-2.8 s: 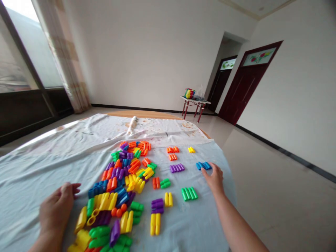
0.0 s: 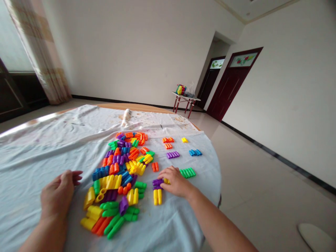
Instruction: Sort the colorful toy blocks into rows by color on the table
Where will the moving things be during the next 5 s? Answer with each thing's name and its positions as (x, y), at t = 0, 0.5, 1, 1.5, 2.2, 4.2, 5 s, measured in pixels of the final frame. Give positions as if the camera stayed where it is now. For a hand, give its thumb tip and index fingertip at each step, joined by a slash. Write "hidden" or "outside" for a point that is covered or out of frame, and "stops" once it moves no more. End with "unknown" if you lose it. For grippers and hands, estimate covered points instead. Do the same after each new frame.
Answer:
purple block: (158, 183) (154, 178) (155, 177) (175, 163) stops
small yellow block: (166, 181) (166, 181) (166, 181) (166, 181) (166, 181) (178, 152) (186, 143)
right hand: (160, 186)/(157, 181) (155, 179)/(157, 177) (158, 178)/(160, 178) (178, 162)/(180, 165) (174, 163)/(175, 164) (179, 156)/(175, 149) (187, 146)/(185, 144)

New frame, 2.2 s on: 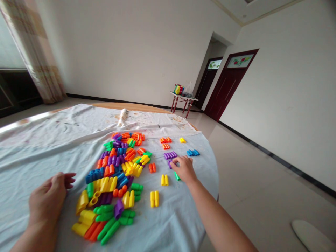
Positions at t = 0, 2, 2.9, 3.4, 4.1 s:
small yellow block: (165, 180) (175, 152) (184, 144) stops
right hand: (171, 164)/(172, 164) (176, 156)/(173, 150) (185, 147)/(183, 144) (172, 147)/(171, 142) (143, 172)/(136, 168)

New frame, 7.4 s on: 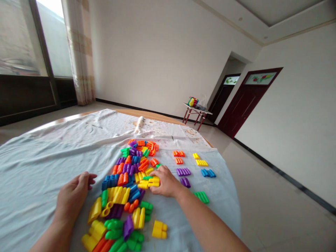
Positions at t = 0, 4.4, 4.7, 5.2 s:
small yellow block: (154, 182) (201, 157) stops
right hand: (150, 191)/(149, 177) (131, 199)/(131, 181) (125, 211)/(122, 192) (127, 210)/(127, 192)

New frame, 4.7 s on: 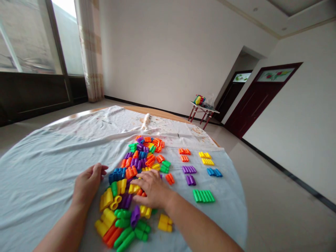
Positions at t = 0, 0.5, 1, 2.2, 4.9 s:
small orange block: (170, 178) (170, 178) (170, 178) hidden (184, 149)
long green block: (124, 239) (124, 239) (150, 227) (153, 218) (153, 218)
bunch of mixed color blocks: (129, 190) (129, 192) (138, 182) (145, 174) (145, 174)
left hand: (103, 164)/(108, 168) (103, 165)/(108, 169) (102, 165)/(108, 168) (102, 165)/(106, 168) (110, 167)/(110, 169)
right hand: (133, 202)/(130, 184) (136, 201)/(135, 184) (133, 210)/(129, 199) (171, 177)/(163, 171) (187, 147)/(185, 146)

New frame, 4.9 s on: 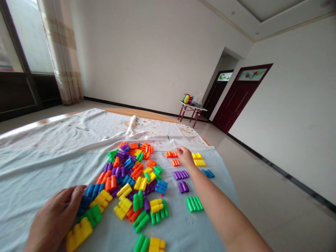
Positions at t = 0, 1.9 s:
small orange block: (174, 154) (186, 156)
small yellow block: (156, 206) (150, 192)
right hand: (177, 151)/(175, 150) (145, 203)/(148, 189)

